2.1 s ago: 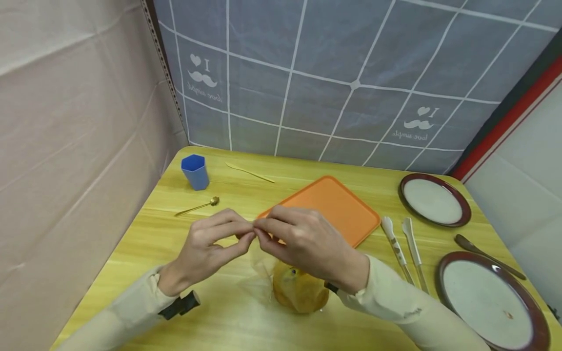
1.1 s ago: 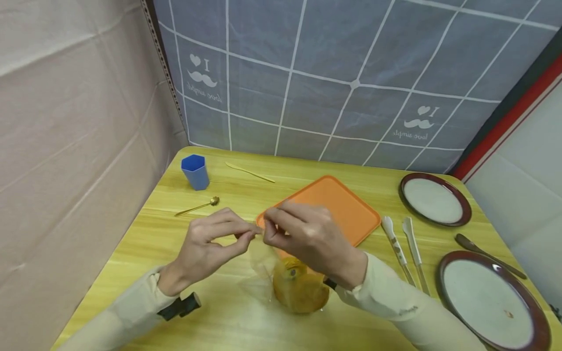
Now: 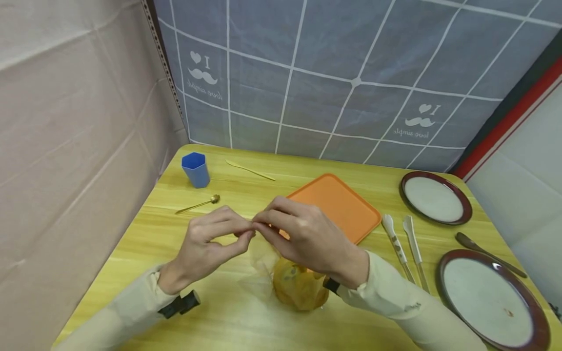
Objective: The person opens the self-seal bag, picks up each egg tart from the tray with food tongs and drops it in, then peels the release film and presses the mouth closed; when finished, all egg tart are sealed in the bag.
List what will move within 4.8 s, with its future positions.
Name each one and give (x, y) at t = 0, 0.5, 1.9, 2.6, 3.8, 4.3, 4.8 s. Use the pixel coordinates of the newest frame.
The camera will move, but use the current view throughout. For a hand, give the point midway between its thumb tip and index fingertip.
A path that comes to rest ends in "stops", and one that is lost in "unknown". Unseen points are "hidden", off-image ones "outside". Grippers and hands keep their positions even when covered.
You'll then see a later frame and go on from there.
thin clear release film strip: hidden (272, 215) (444, 219) hidden (435, 256) stops
left hand: (252, 233) (247, 230) (236, 223) (239, 223) (243, 227) (239, 228) (240, 232)
right hand: (253, 229) (281, 205) (509, 221) (531, 218) (355, 243) (358, 247) (358, 251)

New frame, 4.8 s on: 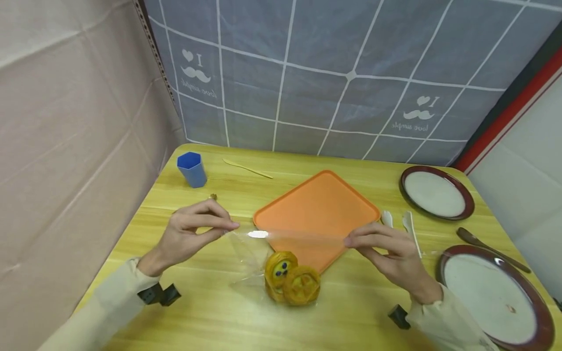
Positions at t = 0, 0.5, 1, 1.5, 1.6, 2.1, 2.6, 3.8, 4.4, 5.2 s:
clear self-seal bag with egg tarts: (286, 266) (287, 265) (288, 266) (285, 275) (284, 276) (284, 271) (283, 268) (282, 265) (273, 265) (232, 244)
left hand: (230, 231) (230, 228) (235, 227) (239, 233) (238, 233) (239, 237) (237, 237) (227, 235) (222, 231) (187, 195)
right hand: (353, 249) (353, 254) (350, 245) (250, 242) (243, 244) (255, 245) (279, 245) (341, 249) (327, 237) (291, 232)

